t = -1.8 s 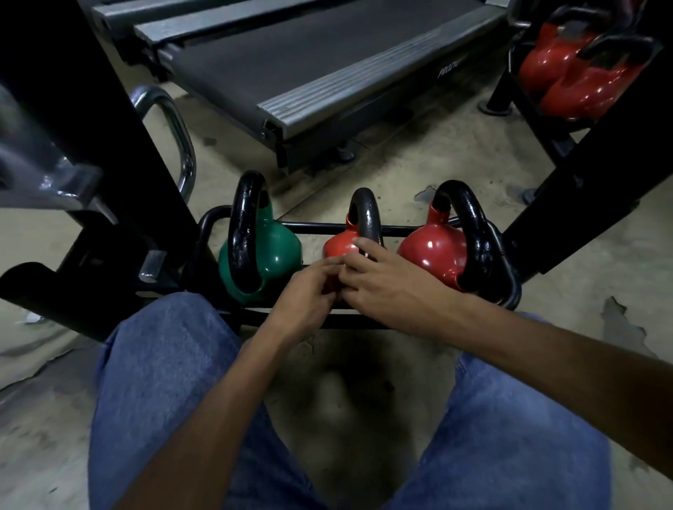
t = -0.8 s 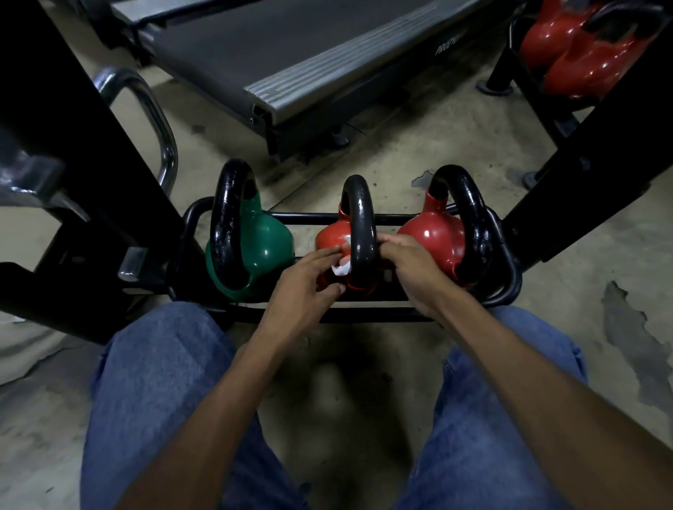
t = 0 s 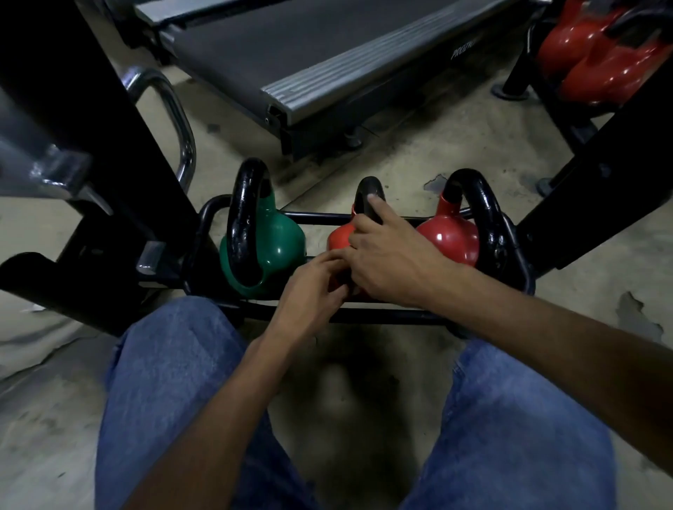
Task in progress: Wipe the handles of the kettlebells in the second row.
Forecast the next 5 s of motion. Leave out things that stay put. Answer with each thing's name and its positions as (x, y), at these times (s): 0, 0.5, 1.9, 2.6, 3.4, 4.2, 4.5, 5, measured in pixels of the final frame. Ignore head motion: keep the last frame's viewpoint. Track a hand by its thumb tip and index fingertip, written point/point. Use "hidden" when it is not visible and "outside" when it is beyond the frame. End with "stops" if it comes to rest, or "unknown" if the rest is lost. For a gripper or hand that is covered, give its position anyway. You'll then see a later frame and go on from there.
white wipe: (357, 261) (358, 256) (351, 179) (351, 187) (352, 196) (350, 185) (369, 220) (409, 254)
left hand: (355, 286)/(359, 264) (356, 284)/(361, 259) (383, 250)/(374, 197) (382, 247)/(373, 194) (379, 256)/(369, 201) (372, 251)/(368, 214) (370, 252)/(371, 233) (384, 261)/(395, 228)
right hand: (349, 266)/(355, 259) (375, 281)/(366, 270) (357, 173)/(367, 187) (387, 190)/(383, 198) (356, 185)/(355, 192) (363, 189)/(355, 191) (379, 246)/(368, 226) (418, 250)/(406, 249)

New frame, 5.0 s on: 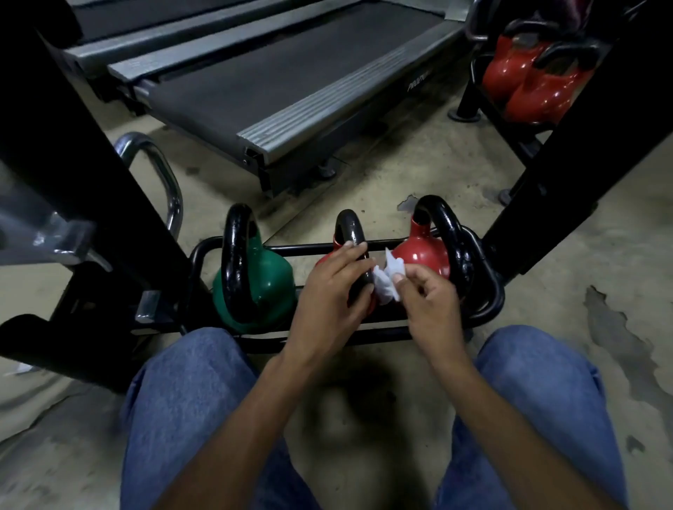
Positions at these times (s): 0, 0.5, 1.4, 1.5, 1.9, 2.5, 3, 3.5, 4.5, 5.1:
white wipe: (388, 278) (428, 187) (413, 213) (413, 202) (419, 214) (409, 213) (428, 189) (417, 216) (407, 211) (440, 201)
left hand: (367, 286)/(373, 255) (470, 271)/(456, 211) (470, 271)/(458, 210) (468, 272)/(458, 211) (464, 273)/(447, 215) (471, 268)/(451, 217) (472, 272)/(455, 217) stops
right hand: (396, 273)/(384, 274) (436, 188)/(439, 201) (417, 202)/(426, 201) (426, 190)/(437, 203) (436, 205)/(416, 219) (408, 202)/(412, 209) (438, 191)/(445, 208) (435, 219)/(423, 219) (411, 199)/(421, 199) (440, 214)/(426, 215)

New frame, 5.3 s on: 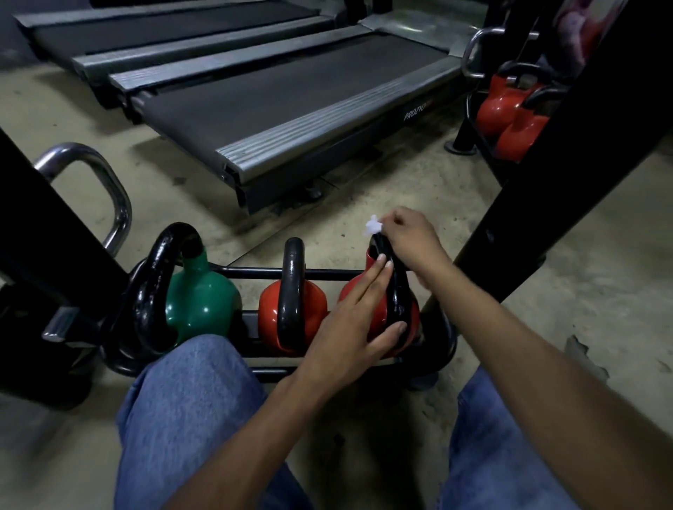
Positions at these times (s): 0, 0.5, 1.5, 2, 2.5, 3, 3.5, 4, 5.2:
white wipe: (374, 225) (388, 237) (379, 244) (375, 256) (366, 248) (403, 258) (374, 259) (370, 245) (370, 263)
left hand: (405, 322)/(392, 259) (402, 324)/(389, 259) (394, 324)/(386, 275) (394, 326)/(387, 275) (394, 324)/(387, 274) (393, 323)/(388, 275) (390, 323)/(386, 279) (392, 314)/(386, 290) (387, 352)/(383, 296)
right hand: (381, 219)/(377, 227) (398, 241)/(396, 245) (379, 257)/(377, 261) (398, 248)/(386, 257) (370, 236)/(371, 245) (412, 267)/(403, 268) (398, 259)/(386, 257) (375, 269)/(380, 279) (371, 280)/(370, 272)

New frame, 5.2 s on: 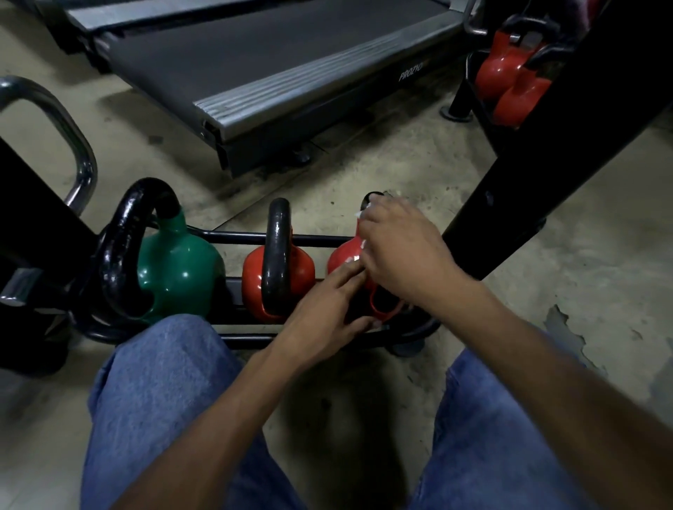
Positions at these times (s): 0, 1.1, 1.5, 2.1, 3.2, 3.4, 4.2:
white wipe: (362, 226) (393, 248) (385, 255) (374, 264) (383, 256) (398, 268) (375, 240)
right hand: (362, 245)/(361, 237) (403, 262)/(392, 244) (362, 264)/(376, 266) (406, 253)/(388, 266) (386, 289)/(381, 278) (404, 260)/(399, 251) (362, 270)/(372, 266)

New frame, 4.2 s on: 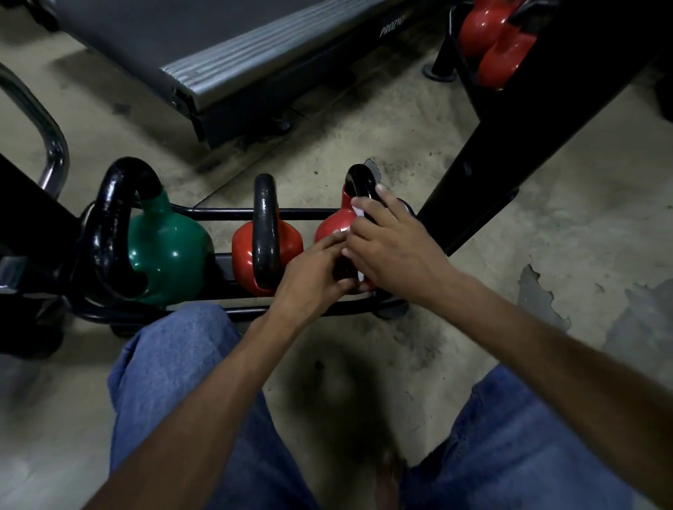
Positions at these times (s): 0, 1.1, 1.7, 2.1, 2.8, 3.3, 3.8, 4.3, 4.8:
white wipe: (360, 213) (348, 251) (383, 261) (357, 254) (373, 249) (385, 245) (364, 163) (359, 194) (401, 275)
left hand: (361, 281)/(358, 240) (345, 268)/(352, 238) (351, 267)/(356, 237) (353, 267)/(359, 241) (349, 269)/(352, 237) (354, 267)/(352, 226) (381, 265)/(370, 201) (369, 268)/(363, 243) (409, 279)/(398, 248)
right hand: (348, 243)/(358, 238) (377, 278)/(368, 265) (381, 258)/(381, 236) (380, 254)/(368, 241) (358, 268)/(364, 258) (382, 260)/(384, 247) (363, 168)/(359, 169) (358, 235)/(355, 237) (411, 261)/(406, 250)

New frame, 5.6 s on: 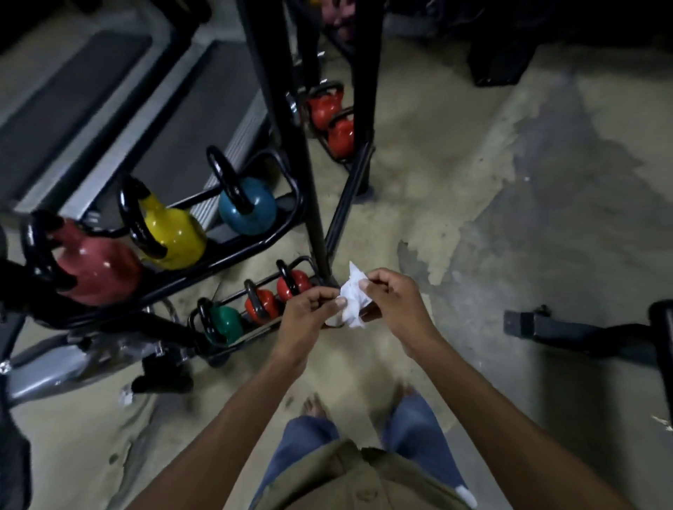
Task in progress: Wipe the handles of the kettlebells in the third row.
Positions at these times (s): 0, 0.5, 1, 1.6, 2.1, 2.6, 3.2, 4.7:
white wipe: (353, 295) (527, 215) (520, 144) (524, 29) outside outside outside (338, 1)
left hand: (343, 302)/(345, 300) (533, 214)/(522, 223) (512, 136)/(513, 145) (515, 30)/(510, 34) outside outside outside outside
right hand: (365, 283)/(360, 290) (533, 210)/(531, 224) (548, 124)/(544, 110) (524, 24)/(528, 29) outside outside outside outside/(335, 4)

